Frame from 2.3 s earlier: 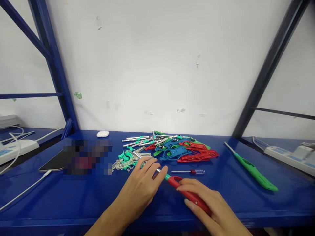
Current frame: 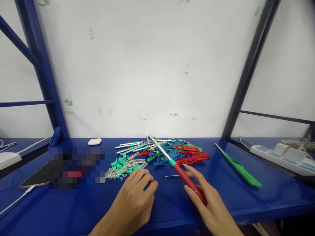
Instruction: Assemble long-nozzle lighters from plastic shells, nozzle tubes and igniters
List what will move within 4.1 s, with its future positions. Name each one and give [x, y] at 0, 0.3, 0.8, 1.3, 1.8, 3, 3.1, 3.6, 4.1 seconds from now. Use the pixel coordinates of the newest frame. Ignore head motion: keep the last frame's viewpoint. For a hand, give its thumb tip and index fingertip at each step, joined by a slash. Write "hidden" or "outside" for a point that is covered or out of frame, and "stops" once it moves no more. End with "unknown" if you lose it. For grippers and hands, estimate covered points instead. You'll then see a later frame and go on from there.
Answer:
assembled red long-nozzle lighter: [182, 174] [213, 159] [226, 169] stops
red plastic shell half: [190, 160] [190, 160] [190, 160] [192, 161] [147, 197] [145, 202] [145, 203] [147, 200] [150, 199]
left hand: [150, 187]/[160, 189] [150, 185]/[160, 191] [151, 186]/[159, 195] [148, 185]/[162, 187] [124, 205]/[131, 192] [123, 205]/[130, 207] stops
right hand: [187, 187]/[184, 168] [218, 171]/[213, 158] [213, 167]/[205, 158] [210, 163]/[202, 161] [162, 207]/[152, 198] [162, 206]/[155, 192] [162, 206]/[155, 192] [161, 205]/[154, 192] [164, 175]/[159, 168]

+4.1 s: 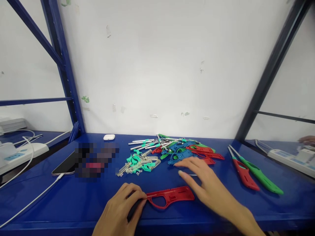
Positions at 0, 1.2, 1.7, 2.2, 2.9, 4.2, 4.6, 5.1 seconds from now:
red plastic shell half: [170, 195] [170, 193] [166, 191] [166, 192] [166, 193] [163, 197] stops
metal nozzle tube with teal collar and wired igniter: hidden [167, 139] [165, 139] [161, 148] [158, 145] [164, 141] [160, 144] [162, 139]
left hand: [143, 198]/[148, 200] [145, 200]/[147, 199] [141, 198]/[144, 202] [140, 200]/[145, 204] [141, 201]/[147, 204] [162, 153]/[166, 145] [154, 139]/[155, 139] [158, 142]/[157, 142]
right hand: [181, 173]/[175, 166] [175, 138]/[175, 133] [173, 139]/[172, 134] [167, 147]/[166, 145] [169, 137]/[166, 137] [170, 132]/[165, 134] [171, 133]/[170, 137] [177, 128]/[176, 133]

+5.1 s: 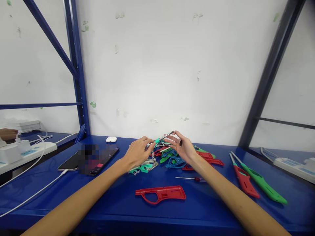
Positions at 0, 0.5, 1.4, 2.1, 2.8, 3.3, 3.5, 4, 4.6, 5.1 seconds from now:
red plastic shell half: [161, 194] [161, 194] [161, 194] [161, 194] [161, 194] [161, 194] [161, 194] [161, 194] [161, 194] [153, 195]
metal nozzle tube with teal collar and wired igniter: [158, 140] [131, 183] [129, 190] [129, 191] [130, 191] [131, 192] [131, 193] [126, 188] [125, 193] [129, 194]
left hand: [155, 143]/[155, 144] [122, 182]/[128, 176] [120, 195]/[129, 185] [120, 195]/[129, 185] [120, 195]/[128, 190] [120, 195]/[128, 192] [122, 196]/[128, 193] [119, 193]/[123, 185] [119, 193]/[127, 189] [126, 195]/[135, 187]
right hand: [174, 131]/[173, 135] [161, 179]/[158, 183] [153, 189]/[148, 192] [157, 186]/[149, 186] [158, 188]/[149, 186] [156, 189]/[149, 188] [156, 190]/[150, 188] [157, 185]/[145, 184] [154, 190]/[141, 190] [155, 196]/[142, 189]

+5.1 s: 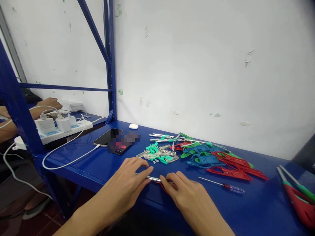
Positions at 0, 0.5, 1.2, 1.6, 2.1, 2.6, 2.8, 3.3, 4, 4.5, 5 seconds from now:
red plastic shell half: [172, 186] [180, 189] [184, 188] [185, 188] [192, 189] stops
metal nozzle tube with teal collar and wired igniter: [150, 178] [143, 177] [142, 176] [144, 176] [146, 176] [143, 176] [142, 176] stops
teal plastic trigger: hidden [170, 158] [171, 154] [189, 174] [188, 185] [175, 173] [172, 174] [166, 162] [172, 173] [177, 183] [178, 186]
left hand: [146, 178]/[155, 173] [158, 182]/[163, 187] [157, 180]/[165, 183] [158, 180]/[164, 176] [182, 177]/[190, 181] [171, 165]/[176, 168] [173, 163]/[174, 172] [172, 164]/[167, 164] [177, 171]/[165, 173] [179, 178]/[169, 181] [180, 179]/[172, 182]
right hand: [174, 187]/[161, 177] [181, 180]/[175, 158] [176, 157]/[175, 156] [195, 182]/[191, 175] [191, 190]/[185, 183] [185, 192]/[184, 181] [183, 192]/[184, 194] [186, 187]/[184, 188] [186, 188]/[182, 184] [188, 189]/[184, 186] [188, 191]/[187, 191]

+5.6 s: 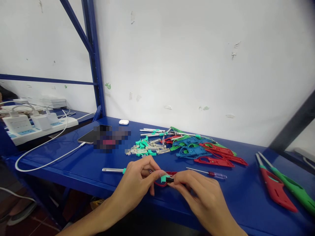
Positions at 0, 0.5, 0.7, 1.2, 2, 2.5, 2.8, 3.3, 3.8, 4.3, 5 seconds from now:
teal plastic trigger: [165, 178] [163, 174] [162, 173] [163, 174] [166, 174] [165, 176] [163, 175] [163, 173] [157, 177] [160, 178] [160, 173]
left hand: [166, 170]/[159, 176] [168, 175]/[165, 176] [167, 174]/[168, 173] [165, 170]/[168, 172] [163, 172]/[168, 172] [163, 173]/[168, 176] [163, 175]/[166, 175] [154, 168]/[163, 167] [152, 168]/[158, 173] [153, 171]/[157, 175] [152, 169]/[156, 172]
right hand: [176, 182]/[173, 186] [177, 180]/[174, 182] [177, 179]/[174, 180] [178, 179]/[174, 183] [179, 177]/[174, 178] [179, 177]/[170, 177] stops

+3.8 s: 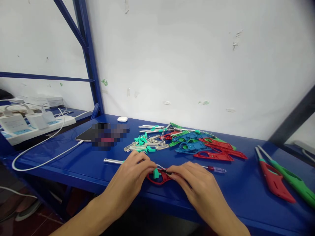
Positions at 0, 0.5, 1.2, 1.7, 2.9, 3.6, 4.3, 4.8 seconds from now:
metal nozzle tube with teal collar and wired igniter: [127, 163] [126, 164] [126, 163] [127, 163] [121, 172] [117, 180] [122, 170] [122, 170]
teal plastic trigger: [156, 173] [159, 174] [159, 169] [159, 167] [162, 171] stops
left hand: [150, 164]/[157, 169] [152, 168]/[156, 171] [150, 166]/[154, 169] [149, 164]/[154, 167] [152, 162]/[157, 167] [155, 170]/[160, 173] [154, 168]/[158, 172] [152, 168]/[162, 169]
right hand: [174, 174]/[168, 172] [173, 175]/[168, 173] [174, 173]/[168, 172] [174, 174]/[167, 170] [182, 173]/[177, 184] [175, 174]/[171, 177] [174, 174]/[169, 174] [177, 172]/[169, 176]

